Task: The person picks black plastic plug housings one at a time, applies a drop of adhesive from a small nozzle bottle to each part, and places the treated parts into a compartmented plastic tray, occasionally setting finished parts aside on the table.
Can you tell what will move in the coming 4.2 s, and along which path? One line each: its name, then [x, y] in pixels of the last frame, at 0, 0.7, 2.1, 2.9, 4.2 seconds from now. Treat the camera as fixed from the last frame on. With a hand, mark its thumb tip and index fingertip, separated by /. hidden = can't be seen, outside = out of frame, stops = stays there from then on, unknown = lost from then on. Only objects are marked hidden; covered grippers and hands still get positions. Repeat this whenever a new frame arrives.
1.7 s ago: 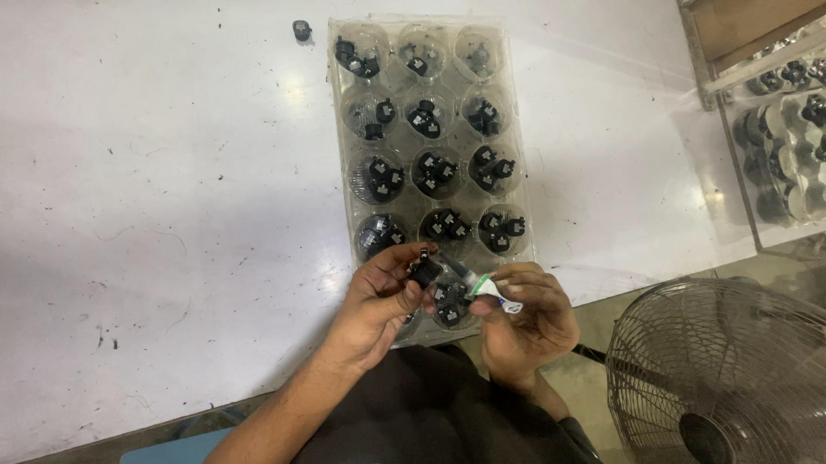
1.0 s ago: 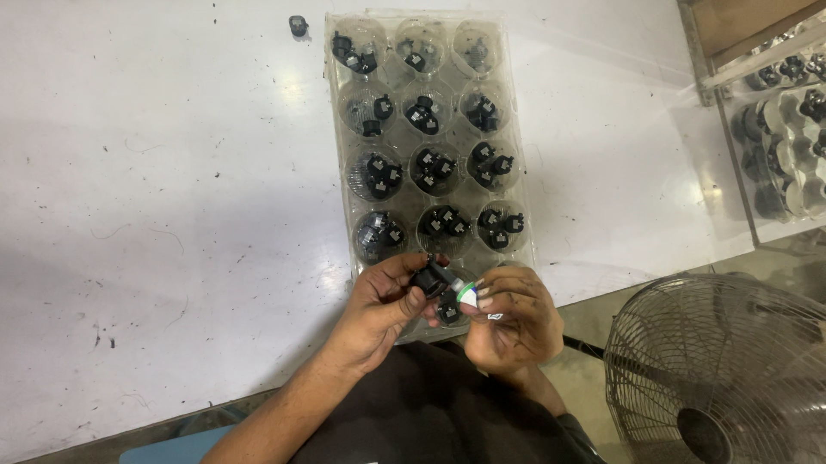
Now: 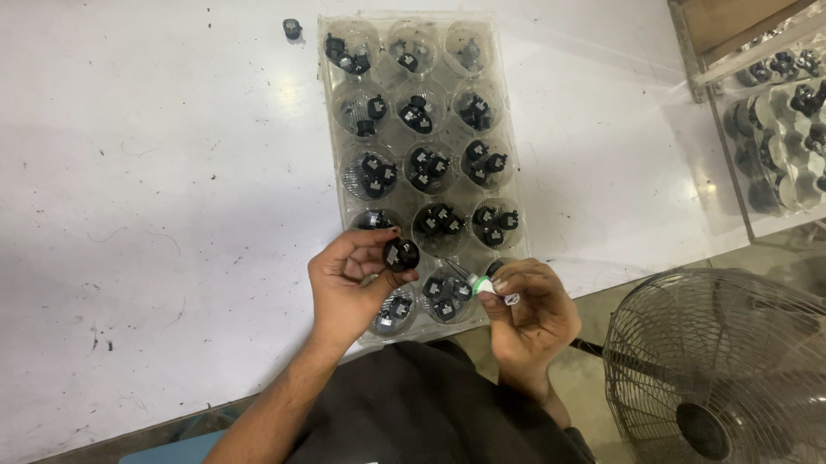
small adhesive tube with nozzle: [484, 286] [504, 278] [553, 279] [566, 316] [566, 334]
black plastic plug housing: [400, 254] [344, 99] stops
black plastic plug housing: [364, 128] [364, 128] [480, 222] [535, 280] [516, 292]
left hand: [400, 267]/[394, 234] [343, 108]/[344, 90] [475, 240]/[459, 207] [507, 292]/[524, 253] [515, 313]/[510, 270]
right hand: [480, 290]/[506, 285] [510, 289]/[526, 281] [543, 283]/[555, 266] [554, 312]/[564, 302] [553, 330]/[567, 322]

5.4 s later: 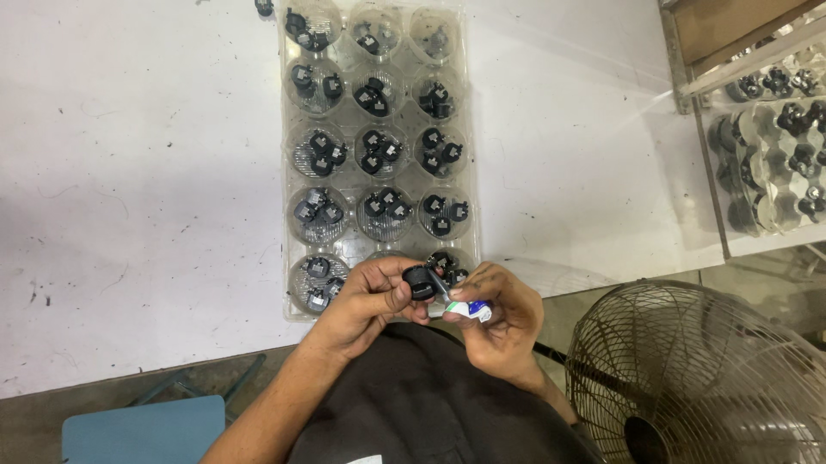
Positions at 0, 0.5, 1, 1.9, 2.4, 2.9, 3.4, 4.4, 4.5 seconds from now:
small adhesive tube with nozzle: [463, 308] [475, 269] [478, 244] [478, 238] [489, 245] [484, 270] [479, 313] [471, 344] [469, 343]
black plastic plug housing: [419, 282] [375, 195] [310, 94] [312, 103] stops
black plastic plug housing: [318, 40] [318, 40] [318, 40] [326, 18] [330, 6] [431, 203] [437, 258] [427, 282] [425, 282]
left hand: [404, 287]/[429, 273] [375, 208]/[370, 185] [322, 107]/[295, 108] [323, 46]/[322, 37] [338, 27]/[331, 10] [435, 227]/[437, 179] [432, 275]/[443, 231] [427, 303]/[437, 256] [428, 305]/[438, 259]
right hand: [447, 306]/[460, 298] [461, 276]/[470, 262] [467, 248]/[474, 230] [476, 243]/[476, 222] [485, 249]/[481, 232] [474, 269]/[477, 249] [465, 305]/[466, 301] [465, 336]/[455, 327] [462, 334]/[455, 326]

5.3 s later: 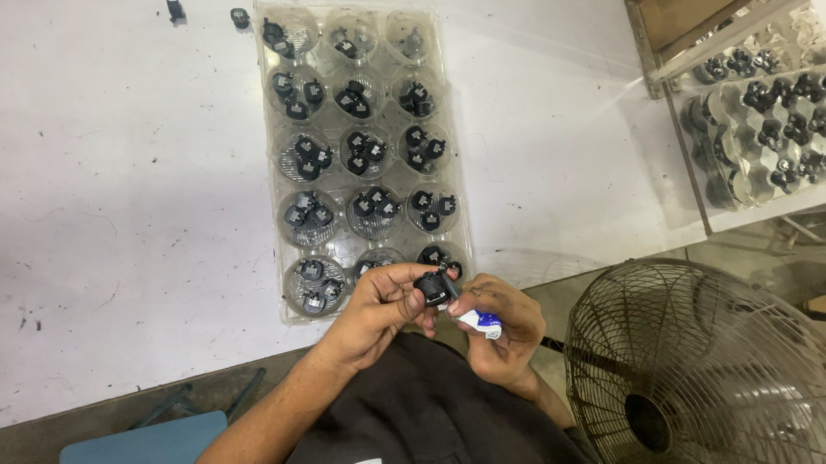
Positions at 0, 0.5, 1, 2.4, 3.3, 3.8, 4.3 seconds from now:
small adhesive tube with nozzle: [476, 320] [462, 290] [476, 256] [467, 241] [370, 321] [361, 336] [356, 346]
black plastic plug housing: [434, 287] [421, 265] [303, 49] [307, 33] stops
black plastic plug housing: [272, 32] [272, 32] [272, 32] [265, 4] [302, 273] [291, 298] [290, 298]
left hand: [420, 294]/[447, 276] [402, 263]/[434, 253] [314, 68]/[295, 49] [282, 24]/[262, 1] [316, 292]/[311, 247] [314, 314]/[310, 270] [319, 314]/[317, 271]
right hand: [471, 311]/[462, 301] [455, 288]/[451, 278] [468, 255]/[466, 245] [458, 247]/[454, 231] [361, 319]/[353, 310] [355, 325]/[340, 327] [354, 331]/[339, 327]

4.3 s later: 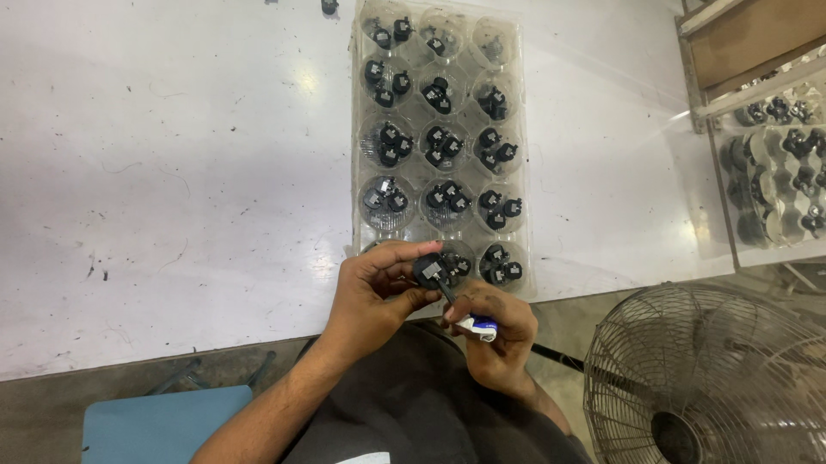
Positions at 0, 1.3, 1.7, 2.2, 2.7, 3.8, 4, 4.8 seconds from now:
small adhesive tube with nozzle: [474, 325] [480, 321] [477, 313] [508, 270] [508, 258] [506, 238] [507, 257] [502, 331]
black plastic plug housing: [430, 269] [438, 291] [430, 284] [372, 94] [376, 13] stops
black plastic plug housing: [382, 37] [382, 37] [382, 37] [382, 37] [382, 37] [421, 118] [459, 182] [463, 273]
left hand: [433, 291]/[440, 249] [426, 301]/[442, 278] [414, 285]/[441, 274] [379, 106]/[366, 85] [372, 19]/outside [439, 131]/[431, 94] [460, 200]/[465, 156] [458, 294]/[477, 252]
right hand: [466, 311]/[463, 304] [469, 305]/[461, 309] [469, 301]/[456, 301] [499, 269]/[493, 259] [505, 258]/[501, 248] [494, 239]/[495, 222] [496, 257]/[491, 242] [498, 323]/[485, 321]

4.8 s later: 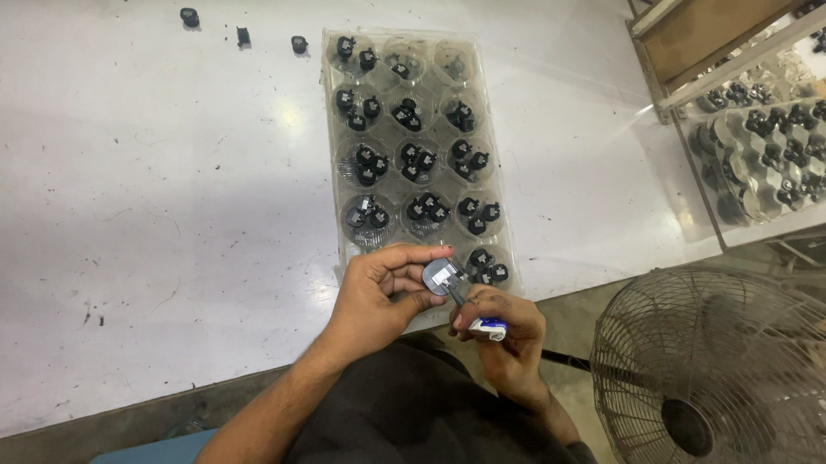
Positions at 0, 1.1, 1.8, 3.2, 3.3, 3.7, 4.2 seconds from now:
small adhesive tube with nozzle: [483, 326] [494, 310] [472, 302] [512, 259] [521, 260] [547, 244] [540, 230]
black plastic plug housing: [440, 276] [429, 291] [418, 291] [356, 109] [349, 81] hidden hidden
left hand: [437, 295]/[449, 253] [431, 308]/[437, 269] [414, 301]/[429, 280] [361, 124]/[346, 109] [357, 95]/[341, 87] [363, 71]/[338, 71] [406, 95]/[387, 86]
right hand: [479, 320]/[464, 318] [486, 313]/[474, 297] [463, 300]/[452, 300] [507, 260]/[496, 250] [515, 259]/[505, 249] [540, 244]/[531, 237] [541, 226]/[525, 225]

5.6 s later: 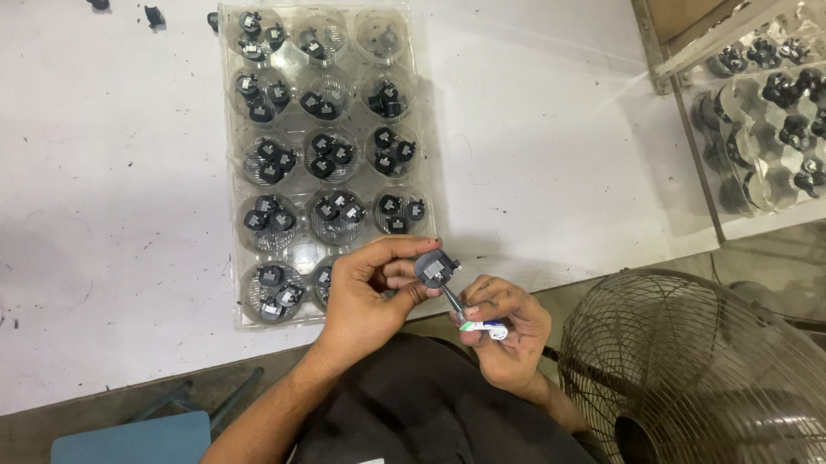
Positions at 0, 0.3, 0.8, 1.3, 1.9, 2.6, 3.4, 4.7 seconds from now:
small adhesive tube with nozzle: [478, 325] [480, 325] [481, 333] [480, 326] [486, 315] [477, 317] [497, 287] [478, 304]
black plastic plug housing: [434, 268] [439, 278] [438, 283] [433, 279] [427, 293] [429, 297] [386, 202] [311, 103]
left hand: [432, 285]/[435, 246] [434, 297]/[442, 258] [434, 303]/[442, 260] [435, 303]/[436, 260] [409, 303]/[435, 289] [417, 304]/[435, 298] [384, 218]/[378, 193] [313, 122]/[297, 96]
right hand: [461, 328]/[473, 313] [461, 325]/[475, 317] [457, 337]/[477, 330] [463, 332]/[477, 320] [485, 317]/[468, 310] [468, 314]/[456, 312] [490, 290]/[476, 283] [476, 306]/[461, 300]

